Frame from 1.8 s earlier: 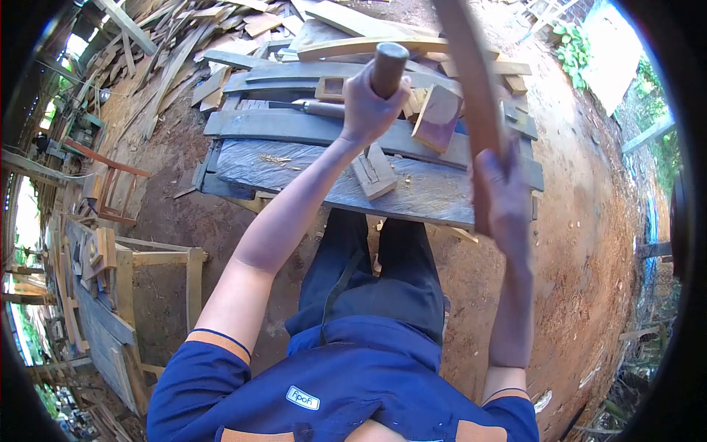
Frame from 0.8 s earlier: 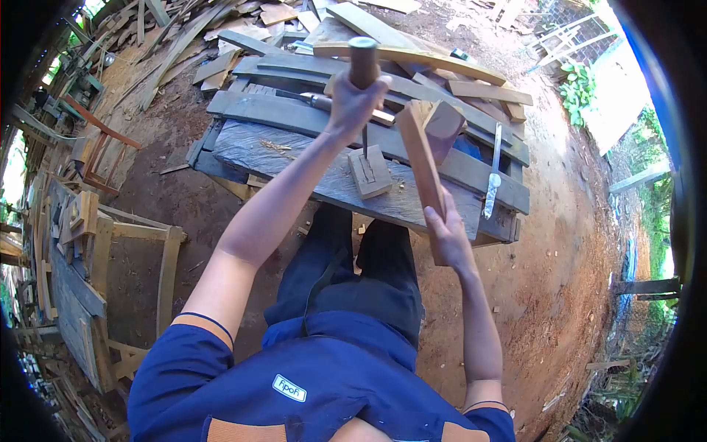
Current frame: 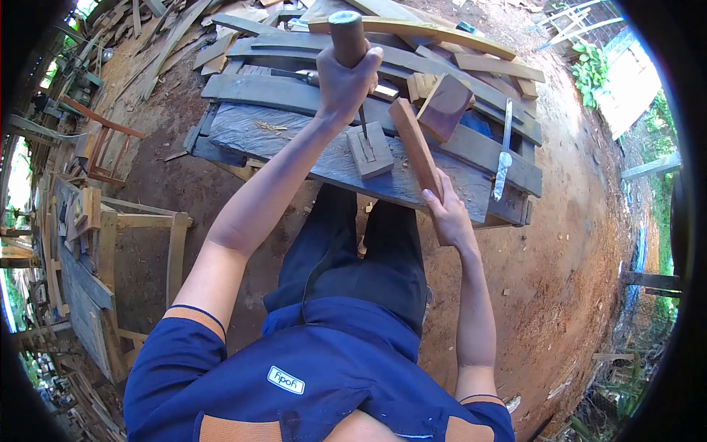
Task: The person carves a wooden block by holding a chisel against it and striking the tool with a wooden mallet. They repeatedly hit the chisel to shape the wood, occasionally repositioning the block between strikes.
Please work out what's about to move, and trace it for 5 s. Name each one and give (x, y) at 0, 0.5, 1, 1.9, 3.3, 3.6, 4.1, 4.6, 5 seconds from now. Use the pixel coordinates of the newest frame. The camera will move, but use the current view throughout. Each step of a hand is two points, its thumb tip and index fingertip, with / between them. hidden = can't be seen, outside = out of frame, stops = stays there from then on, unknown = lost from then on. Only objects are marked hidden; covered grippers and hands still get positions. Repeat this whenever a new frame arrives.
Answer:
wooden-handled chisel: (353, 69) (377, 73) (390, 77) (321, 71) (428, 111) (426, 109) (293, 79) (339, 90) (393, 102)
long curved wooden stick mallet: (422, 166) (432, 151) (524, 76) (436, 173) (507, 123) (505, 116) (486, 181) (463, 187) (506, 142)
left hand: (381, 52)/(374, 58) (407, 65)/(396, 57) (418, 74)/(407, 54) (338, 44)/(330, 47) (459, 111)/(450, 92) (456, 112)/(448, 92) (308, 51)/(298, 56) (364, 66)/(354, 71) (422, 94)/(415, 88)
right hand: (427, 191)/(437, 166) (440, 182)/(450, 150) (529, 103)/(526, 62) (437, 204)/(445, 180) (523, 195)/(532, 168) (510, 191)/(533, 160) (477, 216)/(485, 196) (456, 225)/(465, 199) (499, 199)/(502, 174)

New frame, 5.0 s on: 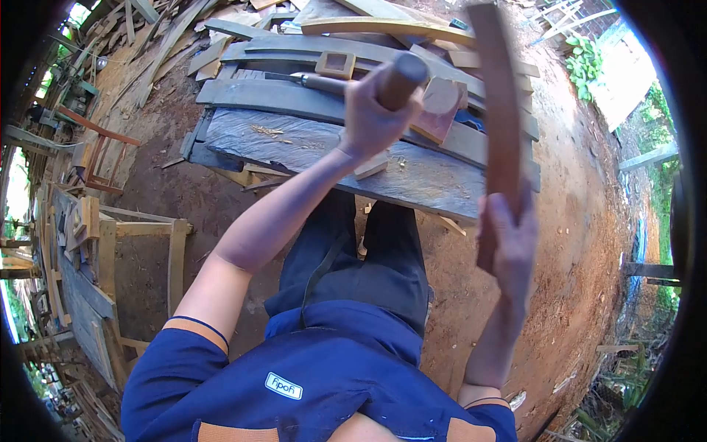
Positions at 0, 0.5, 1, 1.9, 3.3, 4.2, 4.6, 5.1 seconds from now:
wooden-handled chisel: (389, 102) (393, 96) (275, 98) (393, 94) (305, 89) (359, 83) (404, 104) (406, 103)
long curved wooden stick mallet: (504, 138) (508, 114) (480, 165) (548, 123) (479, 170) (465, 156) (558, 89) (494, 107)
left hand: (417, 93)/(410, 87) (419, 90)/(411, 75) (281, 65)/(274, 73) (423, 88)/(410, 88) (322, 61)/(313, 65) (388, 73)/(378, 74) (429, 98)/(420, 79) (428, 99)/(419, 79)
right hand: (498, 196)/(500, 171) (487, 177)/(508, 126) (470, 210)/(483, 181) (537, 182)/(520, 167) (475, 207)/(477, 185) (463, 193)/(468, 170) (513, 167)/(520, 139) (484, 177)/(498, 141)

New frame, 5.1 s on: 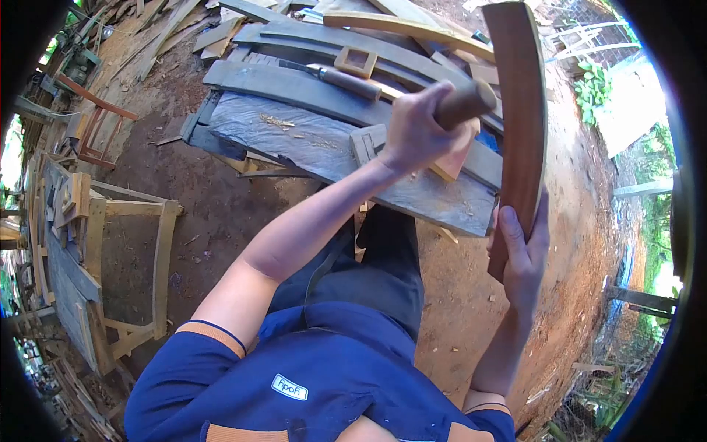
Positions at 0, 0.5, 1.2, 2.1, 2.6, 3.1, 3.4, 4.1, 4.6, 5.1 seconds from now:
wooden-handled chisel: (436, 119) (424, 101) (477, 140) (400, 80) (393, 80) (424, 106) (437, 118) (351, 78) (367, 85) (377, 90)
long curved wooden stick mallet: (524, 141) (505, 203) (503, 239) (482, 223) (479, 222) (489, 202) (551, 144) (496, 183) (488, 206) (475, 205)
small wooden block with carved slot: (369, 146) (369, 146) (384, 157) (381, 163) stops
reddish curved wooden block: (454, 155) (454, 155) (508, 182) (495, 173) stops
left hand: (459, 119)/(454, 98) (447, 113)/(439, 109) (486, 151)/(495, 137) (437, 72)/(420, 71) (427, 69)/(413, 72) (457, 99)/(443, 86) (467, 123)/(456, 100) (377, 52)/(367, 59) (396, 62)/(387, 72) (407, 72)/(399, 81)
right hand: (505, 209)/(520, 173) (486, 230)/(484, 222) (487, 257)/(483, 254) (468, 245)/(465, 241) (466, 244)/(463, 240) (489, 227)/(483, 218) (538, 210)/(540, 174) (487, 224)/(488, 202) (479, 238)/(477, 224) (468, 235)/(465, 222)

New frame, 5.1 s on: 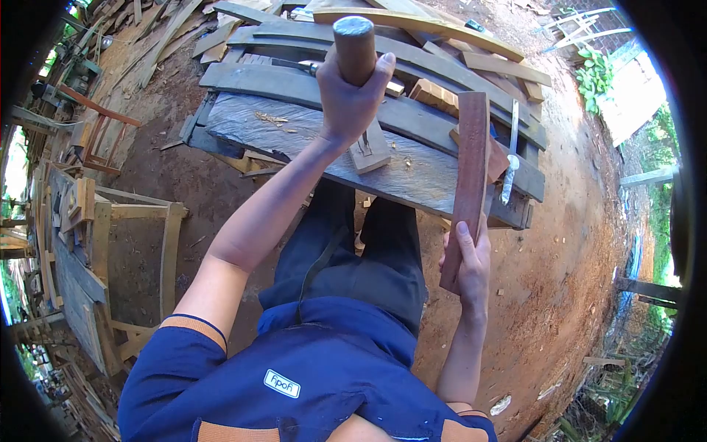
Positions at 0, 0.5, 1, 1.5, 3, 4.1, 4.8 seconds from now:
wooden-handled chisel: (358, 77) (368, 79) (400, 94) (413, 103) (398, 97) (421, 130) (375, 61)
long curved wooden stick mallet: (470, 190) (466, 190) (543, 150) (526, 115) (507, 152) (530, 160) (487, 207)
small wooden block with carved slot: (368, 148) (368, 148) (368, 148) (368, 148) (368, 148) (368, 148) (398, 153)
left hand: (386, 56)/(379, 66) (398, 63)/(389, 69) (433, 88)/(414, 73) (437, 102)/(431, 76) (433, 87)/(421, 80) (448, 130)/(443, 112) (409, 41)/(398, 45)
right hand: (463, 220)/(461, 208) (460, 219)/(459, 206) (530, 204)/(517, 185) (506, 166)/(514, 118) (505, 200)/(500, 185) (491, 231)/(507, 200) (477, 241)/(476, 224)

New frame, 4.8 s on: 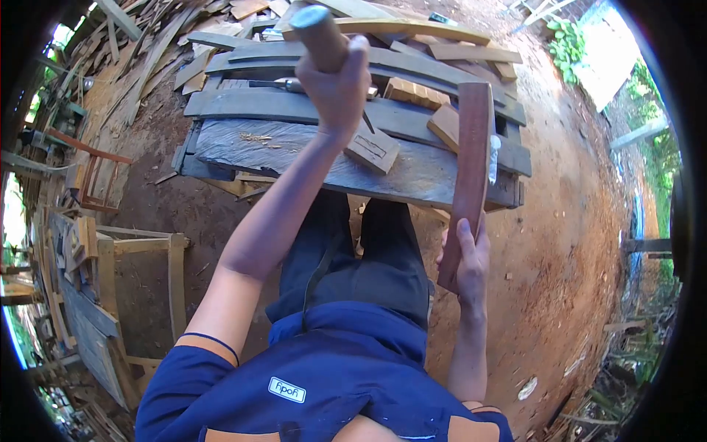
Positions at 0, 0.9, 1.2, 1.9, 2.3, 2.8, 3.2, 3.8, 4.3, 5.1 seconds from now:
wooden-handled chisel: (337, 66) (366, 80) (384, 80) (390, 79) (384, 77) (385, 80) (428, 95) (422, 91) (362, 73) (381, 84)
long curved wooden stick mallet: (471, 186) (459, 192) (461, 192) (456, 187) (457, 181) (452, 179) (576, 136) (541, 102) (453, 141) (430, 143)
small wooden block with carved slot: (372, 147) (387, 148) stops
left hand: (365, 42)/(355, 48) (391, 46)/(383, 66) (412, 47)/(402, 68) (421, 59)/(413, 69) (415, 58)/(407, 70) (416, 63)/(410, 71) (465, 93)/(448, 84) (456, 86)/(440, 79) (382, 48)/(374, 50) (408, 70)/(404, 69)
right hand: (466, 220)/(463, 205) (458, 218)/(455, 207) (460, 219)/(459, 203) (455, 213)/(454, 202) (455, 207)/(456, 193) (450, 206)/(451, 194) (578, 154)/(549, 145) (542, 128)/(538, 100) (455, 160)/(458, 143) (435, 162)/(441, 150)

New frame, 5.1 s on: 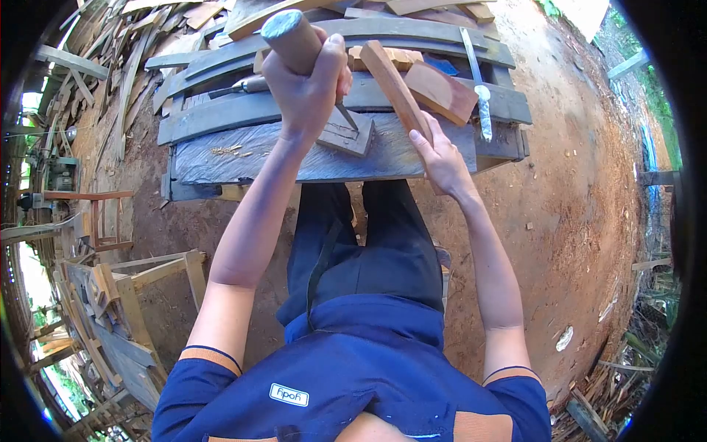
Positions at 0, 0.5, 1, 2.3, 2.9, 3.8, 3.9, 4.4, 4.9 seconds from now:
wooden-handled chisel: (312, 69) (311, 74) (317, 69) (309, 85) (314, 84) (330, 71) (338, 65) (378, 73) (375, 66)
long curved wooden stick mallet: (405, 110) (407, 112) (409, 110) (423, 111) (422, 111) (423, 111) (421, 111) (473, 22) (528, 51)
left hand: (338, 42)/(334, 42) (338, 46)/(337, 46) (346, 41)/(344, 44) (337, 50)/(330, 64) (343, 51)/(336, 66) (355, 43)/(351, 52) (361, 38)/(354, 47) (411, 62)/(394, 42) (406, 57)/(385, 34)
right hand: (415, 132)/(421, 115) (414, 130)/(421, 114) (415, 129)/(422, 114) (426, 128)/(431, 115) (426, 129)/(431, 115) (425, 130)/(430, 116) (428, 126)/(432, 110) (511, 76)/(503, 11) (490, 119)/(503, 29)

